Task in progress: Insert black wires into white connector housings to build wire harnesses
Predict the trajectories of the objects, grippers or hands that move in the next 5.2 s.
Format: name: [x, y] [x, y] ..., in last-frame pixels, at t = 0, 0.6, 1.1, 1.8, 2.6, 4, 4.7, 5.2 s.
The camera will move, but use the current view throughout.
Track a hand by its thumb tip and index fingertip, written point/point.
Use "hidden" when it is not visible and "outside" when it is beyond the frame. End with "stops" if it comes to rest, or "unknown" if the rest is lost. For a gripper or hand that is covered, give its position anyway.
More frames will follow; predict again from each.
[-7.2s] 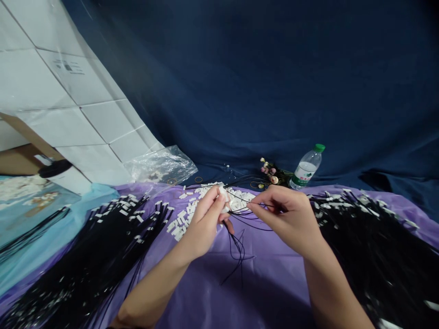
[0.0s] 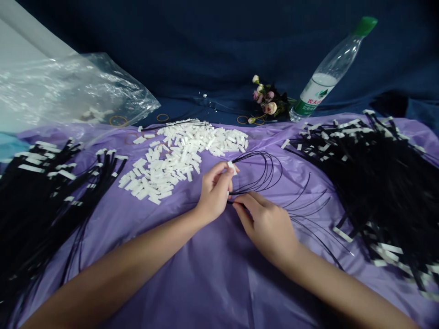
black wire harness with white connectors: [255, 181] [246, 180] [251, 198] [250, 200] [254, 204] [249, 205] [247, 207] [251, 199]
left hand: [233, 167]/[238, 173] [220, 160]/[225, 166] [226, 167]/[231, 175] [228, 166]/[233, 175] [236, 170]/[240, 177] [240, 176]/[243, 186] [242, 174]/[243, 184] [239, 171]/[240, 180]
right hand: [238, 204]/[235, 205] [241, 210]/[234, 204] [231, 222]/[232, 226] [226, 218]/[231, 218] [357, 193]/[342, 190] [265, 192]/[264, 193] [253, 191]/[252, 192] [242, 228]/[237, 229]

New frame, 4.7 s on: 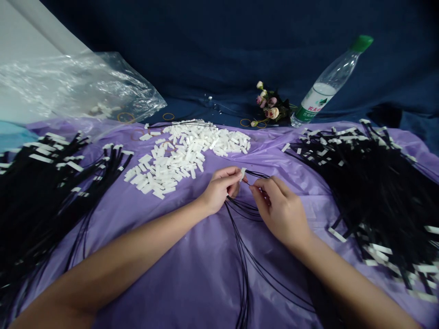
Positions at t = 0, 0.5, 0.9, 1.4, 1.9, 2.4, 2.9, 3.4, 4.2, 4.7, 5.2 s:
black wire harness with white connectors: [248, 203] [253, 196] [252, 193] [250, 190] [254, 199] [256, 202] [253, 203] [251, 203] [252, 204] [252, 205] [252, 200]
right hand: [254, 189]/[253, 189] [244, 221]/[239, 222] [238, 218]/[234, 221] [244, 214]/[239, 215] [328, 166]/[307, 160] [274, 182]/[274, 185] [264, 189]/[266, 191] [262, 190]/[261, 192] [257, 191]/[258, 190] [255, 188]/[259, 191] [263, 195]/[263, 189]

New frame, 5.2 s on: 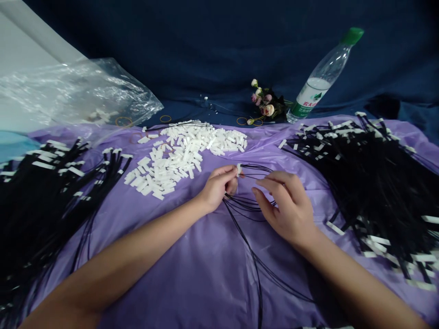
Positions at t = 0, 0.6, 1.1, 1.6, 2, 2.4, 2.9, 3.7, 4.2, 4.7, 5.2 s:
black wire harness with white connectors: [248, 197] [247, 180] [246, 180] [248, 181] [252, 194] [250, 197] [250, 198] [247, 200] [249, 192] stops
left hand: [240, 167]/[242, 177] [227, 162]/[233, 167] [228, 162]/[233, 167] [228, 161]/[233, 166] [238, 168]/[240, 177] [241, 170]/[242, 181] [241, 170]/[241, 181] [245, 173]/[243, 186] [240, 168]/[239, 178] stops
right hand: [258, 192]/[258, 186] [242, 216]/[236, 216] [241, 210]/[238, 208] [307, 170]/[299, 170] [265, 192]/[263, 191] [261, 188]/[258, 190] [260, 190]/[256, 190] [253, 189]/[249, 190] [257, 205]/[249, 198] [246, 223]/[237, 225] [259, 196]/[252, 196]

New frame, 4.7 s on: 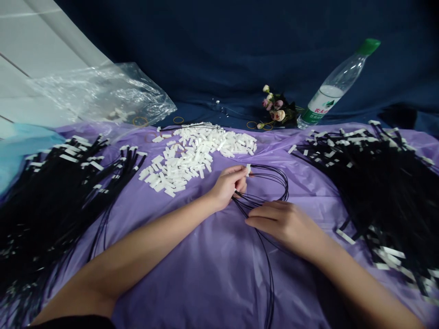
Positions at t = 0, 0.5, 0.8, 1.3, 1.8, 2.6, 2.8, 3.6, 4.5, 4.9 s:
black wire harness with white connectors: [261, 190] [261, 192] [265, 191] [263, 193] [262, 195] [261, 198] [258, 200] [253, 173] [263, 195] [261, 198]
left hand: [250, 168]/[248, 177] [250, 168]/[249, 176] [249, 168]/[249, 176] [249, 169]/[249, 178] [251, 170]/[253, 179] [251, 171]/[249, 181] [251, 171]/[250, 180] [236, 164]/[239, 167] [248, 169]/[248, 178] [252, 173]/[249, 185]
right hand: [255, 223]/[247, 224] [270, 197]/[263, 197] [332, 164]/[322, 159] [275, 189]/[283, 201] [271, 189]/[277, 201] [264, 187]/[266, 186] [260, 186]/[263, 188] [263, 239]/[251, 239] [273, 197]/[273, 198] [267, 190]/[265, 191]

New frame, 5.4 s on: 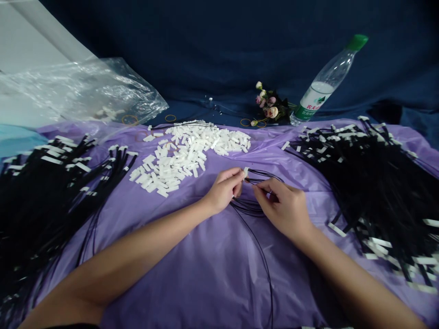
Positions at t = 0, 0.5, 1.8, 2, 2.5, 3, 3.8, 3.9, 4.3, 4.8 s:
black wire harness with white connectors: [252, 196] [253, 197] [254, 179] [255, 181] [255, 195] [256, 195] [256, 199] [256, 199] [257, 196] [272, 223]
left hand: [246, 171]/[244, 183] [248, 172]/[243, 186] [234, 160]/[236, 169] [235, 160]/[235, 171] [243, 168]/[243, 178] [244, 169]/[245, 180] [248, 172]/[248, 182] [248, 171]/[248, 182] [248, 170]/[245, 178] [230, 179]/[224, 205]
right hand: [258, 189]/[257, 190] [259, 190]/[258, 192] [275, 186]/[271, 187] [330, 155]/[327, 160] [261, 192]/[258, 191] [260, 189]/[256, 189] [256, 186]/[253, 189] [256, 186]/[253, 189] [262, 187]/[266, 174] [345, 261]/[302, 256]

